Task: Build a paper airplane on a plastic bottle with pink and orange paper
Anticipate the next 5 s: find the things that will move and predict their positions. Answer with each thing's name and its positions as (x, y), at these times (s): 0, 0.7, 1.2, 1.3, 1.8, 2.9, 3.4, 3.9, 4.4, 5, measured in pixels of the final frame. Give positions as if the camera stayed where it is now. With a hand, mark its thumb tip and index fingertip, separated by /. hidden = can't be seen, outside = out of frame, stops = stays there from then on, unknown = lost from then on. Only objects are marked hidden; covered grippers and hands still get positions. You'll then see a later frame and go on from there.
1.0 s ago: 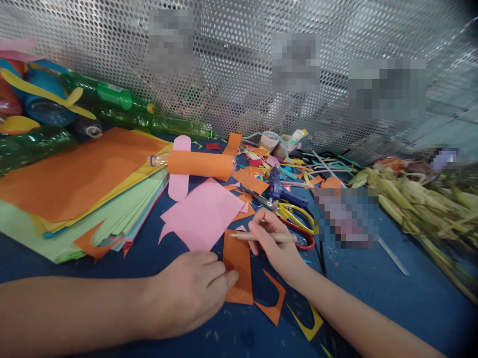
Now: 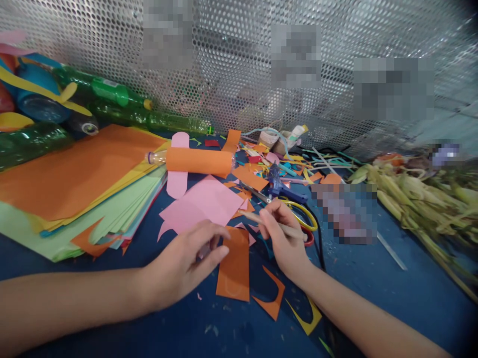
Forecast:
beige pen: (272, 224) (253, 243) (251, 242) (252, 241) (245, 235) (274, 198) (305, 198) (281, 185) (245, 183) (245, 183)
small orange paper rectangle: (235, 266) (235, 266) (235, 266) (235, 266) (235, 266) (235, 266) (235, 266) (235, 266) (236, 275) (224, 242)
pink paper sheet: (202, 206) (202, 206) (202, 206) (202, 206) (202, 206) (213, 208) (232, 110) (185, 126) stops
left hand: (220, 246)/(229, 241) (209, 243)/(226, 232) (212, 243)/(228, 231) (213, 243)/(228, 229) (216, 242)/(218, 233) (215, 227)/(220, 210) (231, 129)/(241, 111) (238, 199)/(238, 195) (236, 259)/(240, 232) (219, 208)/(230, 204)
right hand: (264, 210)/(268, 223) (250, 228)/(256, 239) (245, 229)/(250, 239) (244, 229)/(250, 239) (257, 216)/(253, 229) (289, 198)/(278, 200) (288, 203)/(279, 201) (268, 203)/(260, 185) (280, 205)/(277, 201) (282, 219)/(294, 214)

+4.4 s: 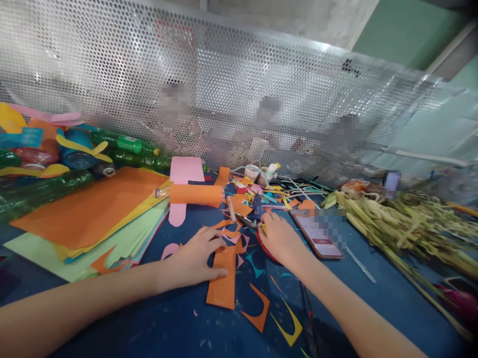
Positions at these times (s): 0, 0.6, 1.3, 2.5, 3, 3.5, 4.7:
small orange paper rectangle: (223, 277) (216, 256) (216, 256) (225, 265) (229, 218) (219, 213) (218, 214)
red and yellow scissors: (259, 231) (265, 232) (247, 231) (256, 224) (253, 230) hidden (249, 236)
left hand: (227, 274)/(229, 251) (212, 232)/(221, 228) (218, 251)/(220, 247) (221, 258)/(233, 238) (231, 213)/(232, 204) (225, 199)/(222, 198) (226, 203)/(224, 200)
right hand: (260, 228)/(259, 225) (263, 239)/(272, 234) (238, 234)/(241, 232) (248, 224)/(252, 225) (247, 230)/(239, 228) unknown

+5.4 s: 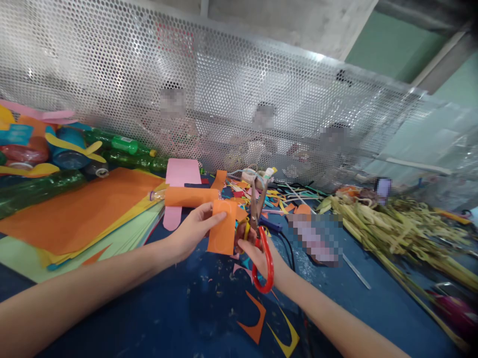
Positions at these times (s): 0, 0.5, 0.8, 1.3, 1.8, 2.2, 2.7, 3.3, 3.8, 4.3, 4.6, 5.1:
small orange paper rectangle: (223, 228) (228, 234) (232, 227) (227, 243) (222, 217) (217, 210) (220, 219) (218, 220) (215, 219) (216, 221) (217, 222) (218, 224)
red and yellow scissors: (258, 234) (255, 235) (264, 224) (264, 228) (257, 232) (252, 236) (250, 238) stops
left hand: (227, 214)/(229, 211) (227, 225)/(222, 215) (225, 227)/(226, 215) (234, 234)/(236, 235) (223, 208)/(225, 204) (219, 202)/(218, 192) (221, 208)/(218, 194) (222, 210)/(218, 198) (224, 211)/(221, 216) (225, 211)/(220, 219) (226, 212)/(222, 219) (225, 213)/(224, 217)
right hand: (236, 237)/(238, 236) (238, 241)/(238, 235) (246, 228)/(248, 221) (247, 227)/(241, 223) unknown

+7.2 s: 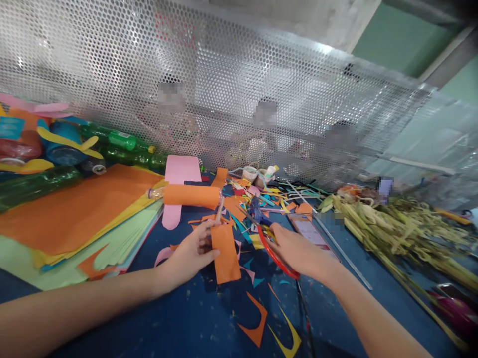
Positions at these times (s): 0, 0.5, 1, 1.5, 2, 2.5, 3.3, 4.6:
small orange paper rectangle: (226, 254) (225, 253) (208, 237) (211, 233) (210, 230) (213, 233) (217, 234) (203, 216)
red and yellow scissors: (264, 239) (261, 239) (256, 244) (247, 251) (247, 250) (245, 250) (243, 243) (249, 241)
left hand: (219, 252)/(221, 226) (218, 252)/(221, 227) (210, 218)/(205, 205) (220, 211)/(217, 207) (219, 213)/(217, 206) (220, 213)/(217, 209) (220, 215)/(217, 211) (215, 203)/(218, 200)

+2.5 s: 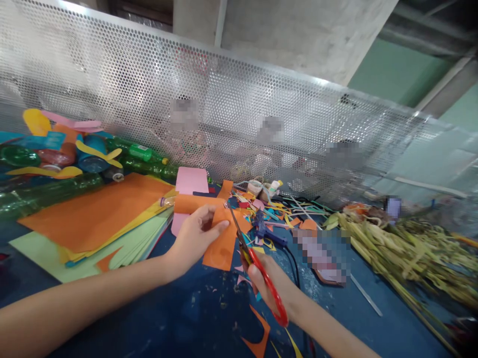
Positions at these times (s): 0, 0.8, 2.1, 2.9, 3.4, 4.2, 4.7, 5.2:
small orange paper rectangle: (222, 240) (225, 241) (212, 223) (223, 209) (222, 205) (217, 218) (205, 212) (211, 218)
red and yellow scissors: (250, 258) (248, 252) (254, 250) (260, 240) (261, 241) (255, 253) (247, 259) (249, 259)
left hand: (229, 222)/(226, 218) (228, 223)/(225, 220) (224, 213)/(227, 210) (224, 215)/(226, 208) (220, 203)/(225, 204) (239, 239)/(243, 227) (223, 213)/(222, 212) (228, 223)/(229, 225)
right hand: (249, 264)/(250, 278) (245, 259)/(249, 276) (245, 254)/(259, 269) (256, 245)/(258, 263) (256, 248)/(258, 263) (255, 265)/(253, 277) (243, 272)/(242, 279) (246, 268)/(236, 273)

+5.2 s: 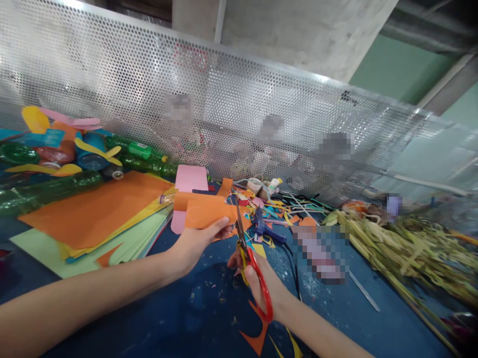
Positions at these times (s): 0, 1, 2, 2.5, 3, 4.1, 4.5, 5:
small orange paper rectangle: (210, 215) (212, 218) (210, 202) (211, 204) (215, 208) (228, 264) (228, 221) (229, 223)
red and yellow scissors: (247, 255) (249, 257) (249, 253) (246, 251) (249, 246) (271, 232) (252, 249) (252, 255)
left hand: (227, 219)/(228, 222) (229, 222)/(232, 225) (225, 215)/(225, 218) (225, 216)/(225, 222) (228, 222)/(226, 224) (236, 251)/(240, 249) (227, 215)/(230, 210) (228, 217)/(230, 213)
right hand: (245, 264)/(235, 269) (249, 263)/(242, 274) (242, 262)/(247, 271) (240, 258)/(244, 276) (247, 245)/(248, 266) (249, 236)/(257, 239) (252, 249)/(239, 264) (246, 254)/(242, 271)

